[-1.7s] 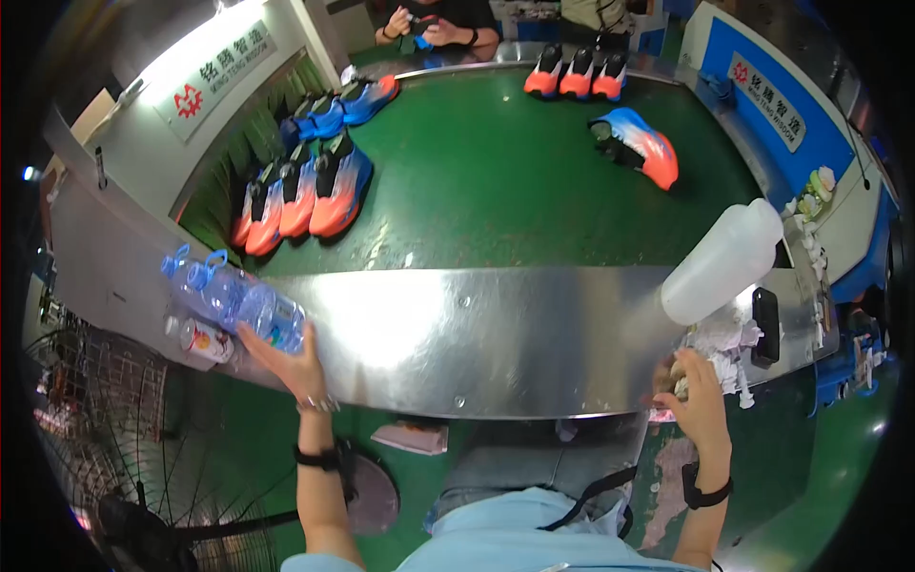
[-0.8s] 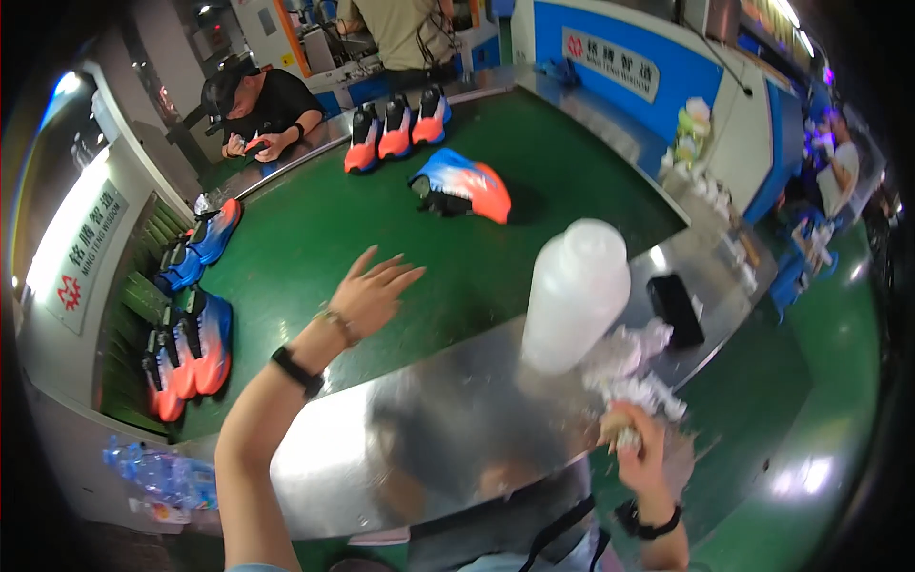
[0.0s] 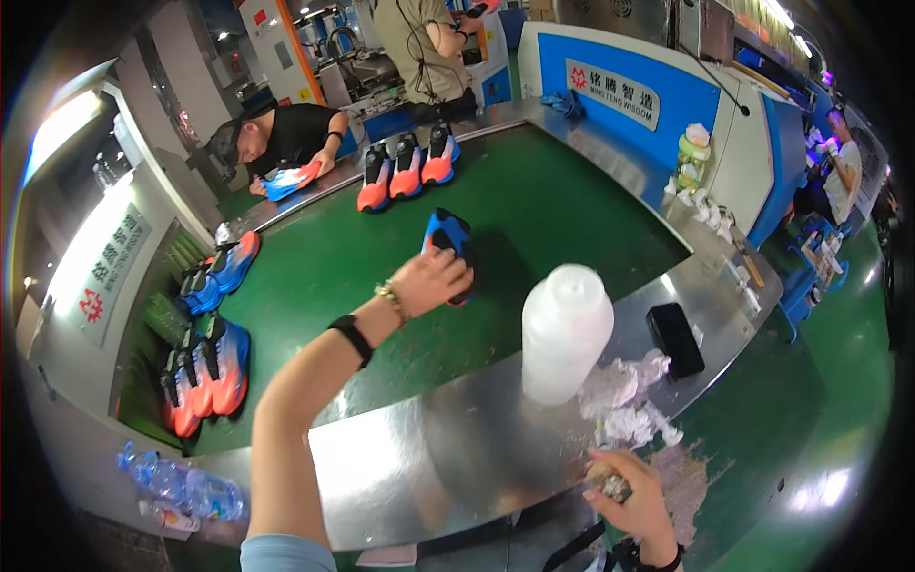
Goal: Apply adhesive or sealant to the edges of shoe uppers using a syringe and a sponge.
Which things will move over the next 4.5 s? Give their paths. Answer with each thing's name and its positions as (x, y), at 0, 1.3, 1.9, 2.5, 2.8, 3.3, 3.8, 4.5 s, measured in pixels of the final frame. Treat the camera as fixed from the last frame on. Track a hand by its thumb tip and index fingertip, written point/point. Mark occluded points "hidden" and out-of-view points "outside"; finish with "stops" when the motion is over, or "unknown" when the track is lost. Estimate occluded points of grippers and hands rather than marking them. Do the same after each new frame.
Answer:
coral and blue sneaker: (448, 250) (388, 499) (388, 484) (367, 465) (359, 466) (362, 471) (373, 456) (392, 507)
syringe with sponge: (609, 479) (516, 528) (529, 515) (481, 504) (479, 514) (503, 517) (486, 500) (462, 514)
left hand: (455, 285)/(466, 273) (402, 552)/(376, 454) (389, 530)/(374, 430) (299, 437)/(297, 370) (284, 415)/(287, 361) (272, 372)/(288, 348) (291, 405)/(285, 390) (342, 560)/(352, 549)
right hand: (588, 492)/(600, 452) outside/(563, 571) (624, 559)/(590, 548) (579, 509)/(525, 513) (563, 521)/(517, 524) (589, 514)/(524, 534) (555, 509)/(491, 511) (525, 499)/(462, 512)

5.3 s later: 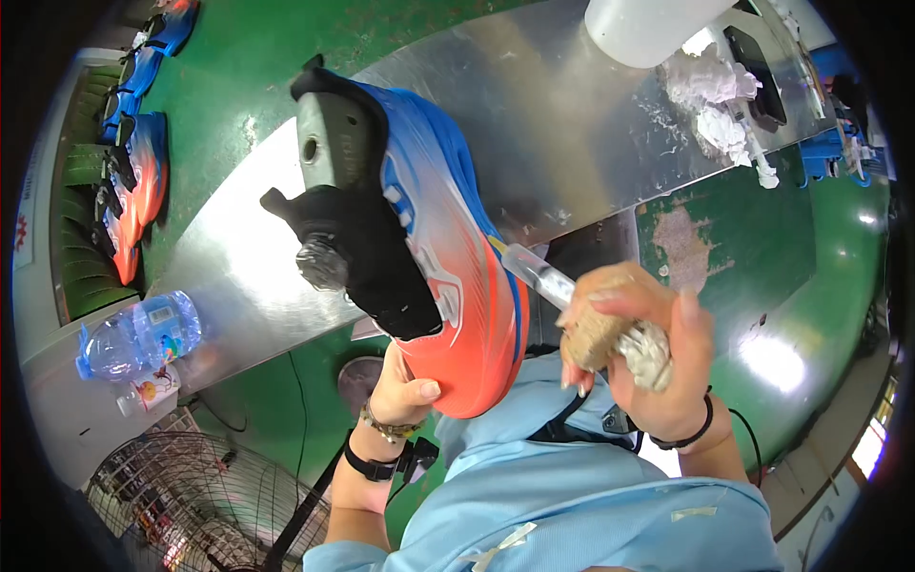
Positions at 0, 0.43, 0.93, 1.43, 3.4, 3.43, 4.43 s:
coral and blue sneaker: (417, 243) (459, 217) (493, 171) (532, 108) (162, 116) stops
syringe with sponge: (572, 303) (691, 375) (729, 338) (719, 334) (748, 146) (744, 138) (686, 148)
left hand: (434, 389)/(460, 332) (498, 333)/(545, 236) (550, 264)/(574, 182) (557, 184)/(581, 130) (187, 125)/(201, 120) (198, 110)/(214, 105) outside
right hand: (695, 279)/(573, 289) (824, 416)/(716, 423) (811, 426)/(780, 411) (773, 479)/(762, 393) (754, 165)/(752, 139) (751, 155)/(749, 130) (676, 148)/(687, 120)

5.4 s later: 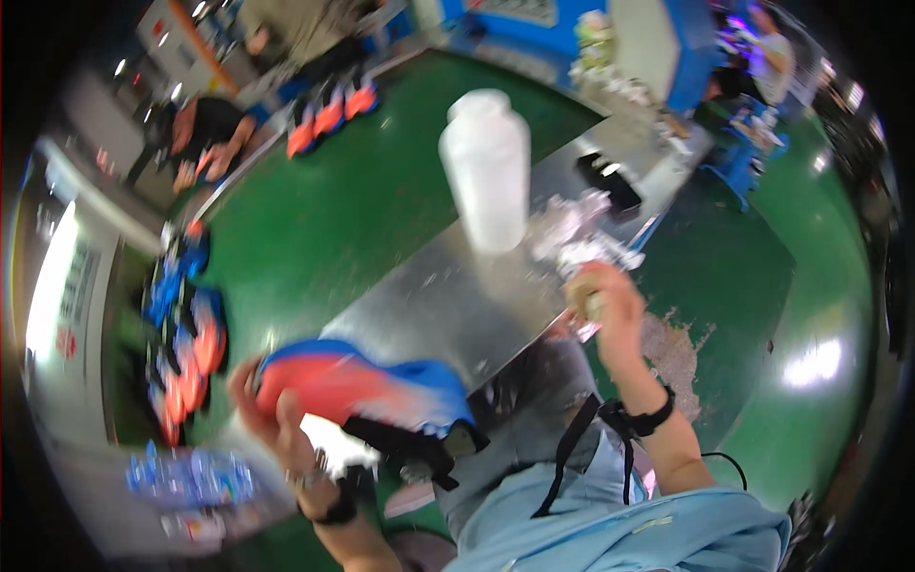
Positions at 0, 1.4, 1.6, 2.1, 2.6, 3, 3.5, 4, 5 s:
coral and blue sneaker: (369, 403) (343, 323) (351, 334) (355, 353) (350, 384) (357, 373) (384, 396) (397, 402) (421, 363)
syringe with sponge: (589, 297) (460, 346) (455, 351) (472, 375) (489, 372) (464, 357) (462, 370) (478, 389) (564, 382)
left hand: (286, 398)/(253, 366) (292, 331)/(271, 280) (266, 314)/(260, 277) (238, 302)/(251, 288) (234, 329)/(223, 317) (256, 380)/(267, 379) (355, 484)/(369, 474) (420, 484)/(430, 464) (465, 390)/(495, 347)
right hand: (604, 279)/(582, 270) (556, 305)/(504, 339) (547, 305)/(488, 345) (542, 330)/(494, 376) (543, 344)/(504, 371) (500, 335)/(463, 350) (504, 336)/(463, 355) (519, 350)/(482, 375) (654, 358)/(584, 389)

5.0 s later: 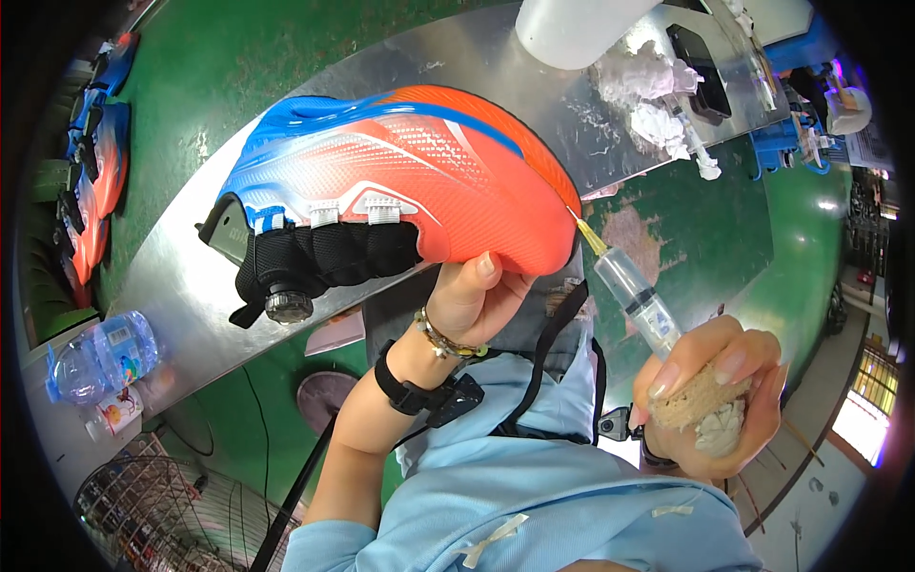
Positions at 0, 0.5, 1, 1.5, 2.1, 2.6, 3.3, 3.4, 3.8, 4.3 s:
coral and blue sneaker: (400, 197) (403, 140) (396, 90) (397, 79) (129, 110) stops
coral and blue sneaker: hidden hidden hidden hidden outside outside outside outside (338, 74) (369, 234)
syringe with sponge: (661, 329) (652, 315) (617, 307) (668, 283) (654, 158) (635, 147) (638, 129) (637, 150) (636, 145) (644, 171)
left hand: (463, 259)/(514, 196) (481, 178)/(527, 147) (492, 120)/(530, 133) (490, 120)/(517, 131) (140, 136)/(148, 145) outside outside outside (304, 123)/(216, 92) (452, 266)/(346, 128)
right hand: (793, 373)/(705, 370) (762, 409)/(673, 368) (688, 419)/(618, 373) (684, 423)/(669, 346) (627, 206)/(650, 156) (622, 161)/(652, 134) (608, 155)/(634, 132) (615, 152)/(639, 133) (616, 145)/(640, 119) (673, 176)/(661, 143)

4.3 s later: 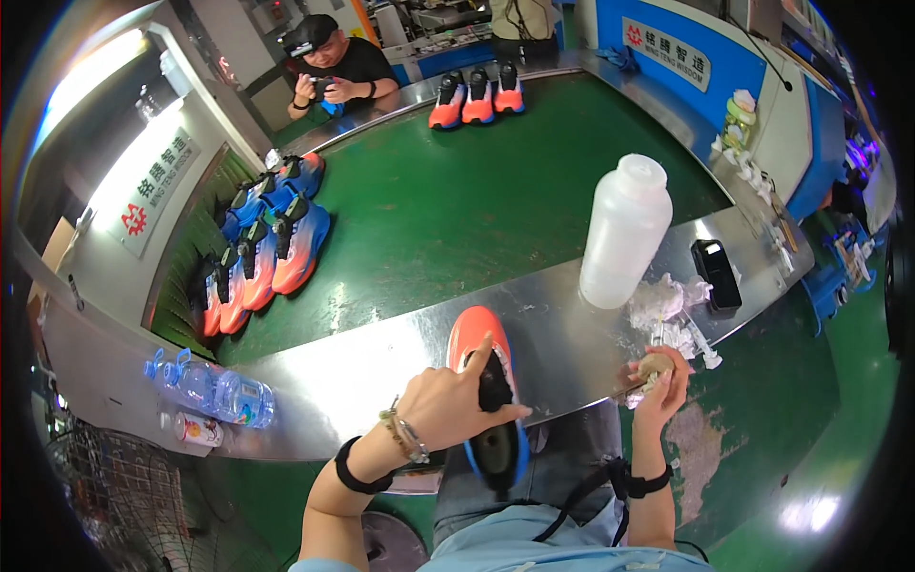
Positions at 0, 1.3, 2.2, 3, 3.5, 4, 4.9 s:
coral and blue sneaker: (486, 393) (438, 374) (464, 326) (445, 363) (426, 382) (421, 384) (474, 410)
syringe with sponge: (652, 369) (607, 390) (606, 403) (549, 405) (561, 424) (558, 406) (545, 418)
left hand: (523, 417)/(482, 339) (422, 397)/(416, 322) (437, 404)/(444, 306) (353, 304)/(369, 279) (322, 291)/(339, 280) (321, 330)/(329, 323) (448, 503)/(457, 466)
right hand: (669, 369)/(666, 347) (738, 386)/(667, 397) (699, 365)/(665, 445) (624, 384)/(575, 432) (618, 410)/(580, 449) (608, 394)/(567, 422) (594, 393)/(548, 412)

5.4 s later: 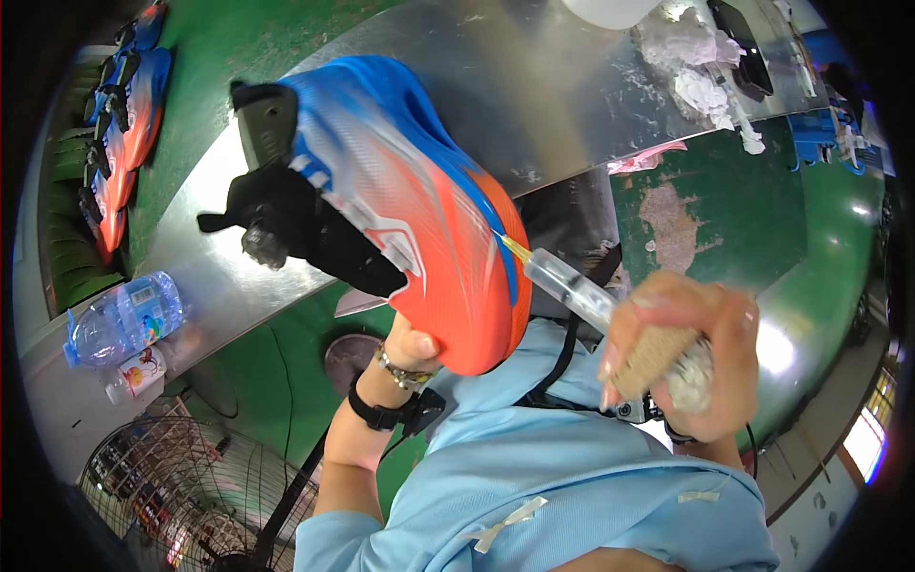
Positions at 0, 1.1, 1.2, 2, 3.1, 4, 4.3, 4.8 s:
coral and blue sneaker: (386, 214) (462, 88) (459, 82) outside (153, 95) stops
coral and blue sneaker: hidden hidden hidden hidden outside (314, 254) (309, 215) (308, 10)
syringe with sponge: (608, 315) (713, 249) (712, 248) (687, 239) (704, 121) (695, 119) (739, 151) (891, 313)
left hand: (425, 351)/(468, 262) (548, 134)/(570, 90) (547, 122)/(570, 87) (548, 47)/(571, 58) outside (237, 349)/(240, 323) (143, 228)/(135, 185) unknown
right hand: (762, 304)/(638, 308) (830, 396)/(719, 335) (828, 396)/(716, 332) (767, 379)/(671, 315) (704, 147)/(689, 125) (726, 124)/(700, 98) (782, 152)/(738, 112) unknown

